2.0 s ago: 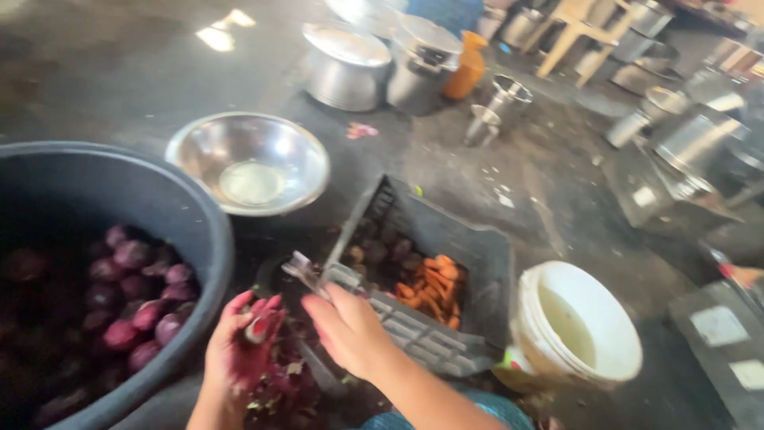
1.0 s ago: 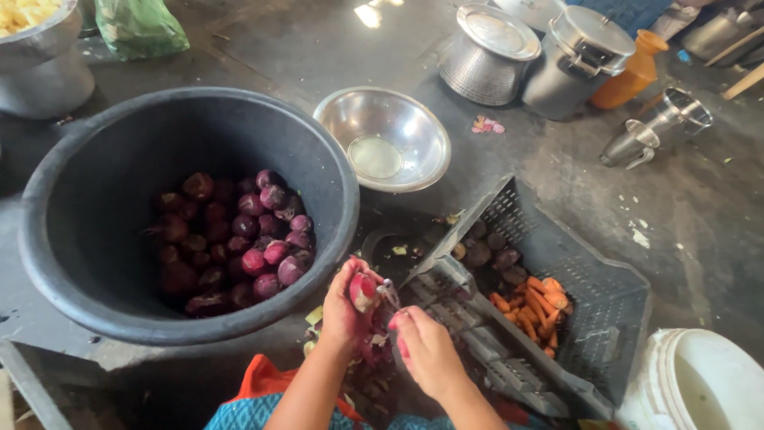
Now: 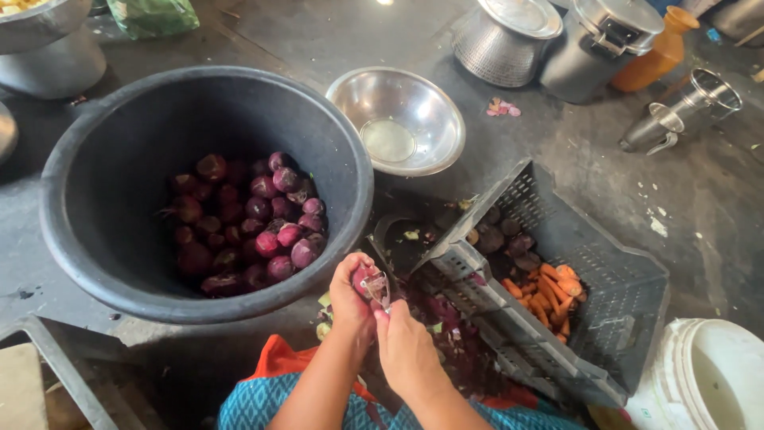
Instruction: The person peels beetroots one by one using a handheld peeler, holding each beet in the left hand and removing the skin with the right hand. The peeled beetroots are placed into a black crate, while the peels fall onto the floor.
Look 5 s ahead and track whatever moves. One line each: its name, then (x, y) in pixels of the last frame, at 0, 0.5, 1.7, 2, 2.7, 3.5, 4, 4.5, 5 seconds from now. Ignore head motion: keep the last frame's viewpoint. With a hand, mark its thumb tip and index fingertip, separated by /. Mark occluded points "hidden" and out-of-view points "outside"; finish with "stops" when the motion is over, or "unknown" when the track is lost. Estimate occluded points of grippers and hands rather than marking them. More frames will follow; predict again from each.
metal vegetable peeler: (378, 293) (411, 305) (389, 275) (380, 294) (402, 280) (419, 308) (382, 296) (426, 300) (387, 284)
left hand: (355, 258)/(361, 265) (353, 249)/(377, 256) (357, 251)/(368, 254) (358, 262)/(362, 269) (348, 252)/(364, 265) (365, 255)/(374, 258) (354, 264)/(359, 265) (359, 254)/(377, 258) (360, 255)/(369, 254)
right hand: (381, 313)/(392, 320) (415, 327)/(419, 344) (395, 289)/(400, 296) (382, 311)/(386, 317) (405, 302)/(408, 314) (421, 328)/(418, 345) (384, 312)/(392, 322) (429, 320)/(427, 340) (387, 301)/(396, 309)

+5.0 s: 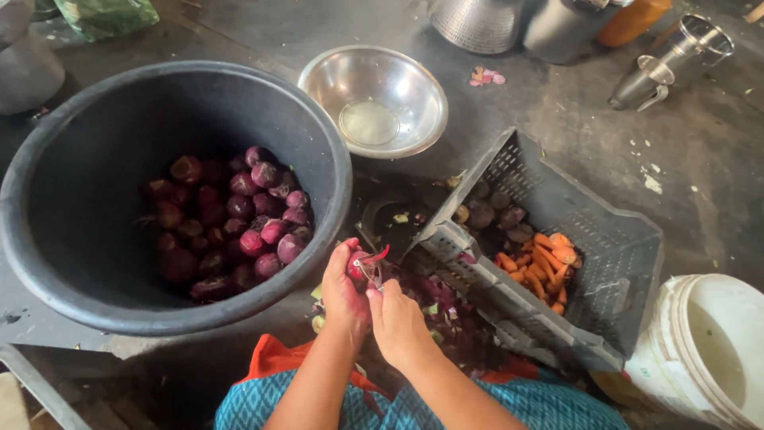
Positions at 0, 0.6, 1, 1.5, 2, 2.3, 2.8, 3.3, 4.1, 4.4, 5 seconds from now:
metal vegetable peeler: (370, 274) (395, 273) (362, 299) (437, 289) (426, 269) (420, 282) (410, 294) (421, 301) (386, 268) (380, 273) (370, 347)
small round beetroot: (359, 266) (365, 269) (346, 266) (381, 279) (382, 263) (383, 286) (374, 282) (375, 283) (379, 268) (370, 268) (351, 257)
left hand: (341, 247)/(351, 244) (340, 247)/(362, 249) (317, 255)/(346, 262) (413, 283)/(404, 266) (392, 265)/(387, 245) (399, 275)/(405, 279) (394, 263)/(399, 270) (386, 253)/(393, 262) (358, 243)/(390, 241) (355, 252)/(365, 241) (328, 243)/(342, 241)
right hand: (372, 291)/(382, 297) (395, 293)/(404, 300) (367, 314)/(379, 316) (433, 307)/(450, 308) (423, 291)/(434, 286) (419, 309)/(426, 292) (415, 319)/(427, 307) (421, 318)/(431, 305) (388, 287)/(397, 296) (382, 293)/(392, 300) (389, 352)/(398, 369)

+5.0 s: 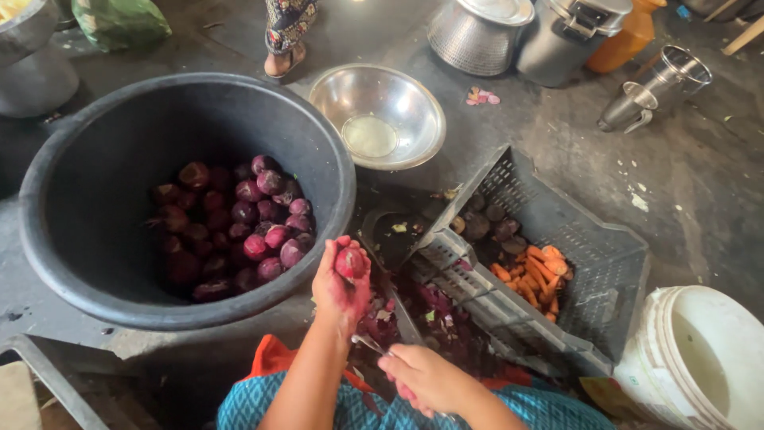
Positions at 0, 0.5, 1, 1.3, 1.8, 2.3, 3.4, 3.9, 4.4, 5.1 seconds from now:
metal vegetable peeler: (370, 345) (396, 254) (398, 293) (379, 265) (364, 307) (438, 340) (482, 235) (506, 273) (435, 281) (383, 264)
small round beetroot: (351, 263) (365, 268) (359, 265) (355, 270) (347, 275) (260, 239) (284, 206) stops
large oval beetroot: hidden hidden hidden hidden hidden hidden hidden (495, 291) (382, 285) (371, 267)
left hand: (333, 244)/(346, 243) (355, 249)/(362, 242) (339, 242)/(354, 244) (342, 244)/(351, 246) (317, 255)/(346, 261) (254, 222)/(272, 211) (365, 259)/(369, 252) (399, 260)/(422, 265) (363, 256)/(383, 261) (352, 242)/(367, 242)
right hand: (388, 350)/(396, 368) (370, 282)/(384, 266) (390, 317)/(396, 314) (384, 287)/(384, 301) (369, 327)/(377, 324) (462, 338)/(472, 333) (493, 248)/(487, 225) (503, 321)/(507, 271) (419, 304)/(425, 298) (393, 280)/(395, 304)

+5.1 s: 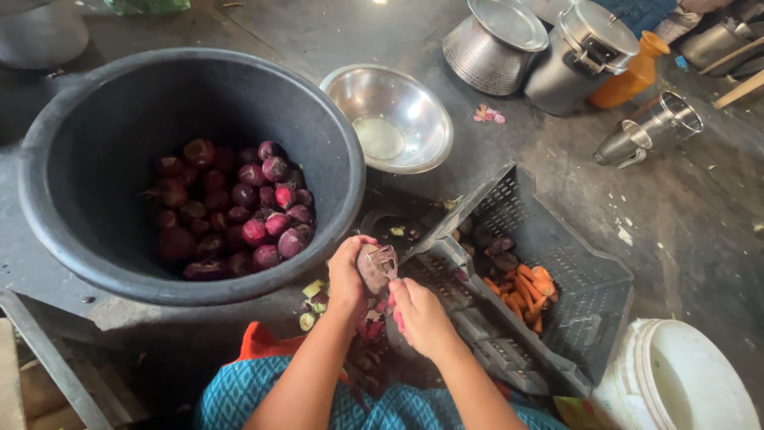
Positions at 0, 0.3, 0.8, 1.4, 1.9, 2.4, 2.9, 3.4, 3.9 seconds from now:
metal vegetable peeler: (387, 265) (388, 281) (470, 302) (381, 270) (402, 327) (381, 271) (423, 304) (392, 270) (407, 305)
left hand: (357, 240)/(372, 242) (359, 252)/(371, 250) (356, 244)/(374, 251) (352, 242)/(374, 248) (335, 238)/(364, 240) (353, 241)/(367, 242) (338, 236)/(373, 240) (350, 240)/(367, 243) (345, 242)/(367, 243)
right hand: (396, 282)/(394, 306) (390, 302)/(392, 318) (474, 320)/(455, 334) (385, 288)/(392, 298) (404, 343)/(401, 360) (381, 285)/(386, 294) (423, 318)/(423, 329) (393, 286)/(400, 297) (408, 319)/(411, 328)

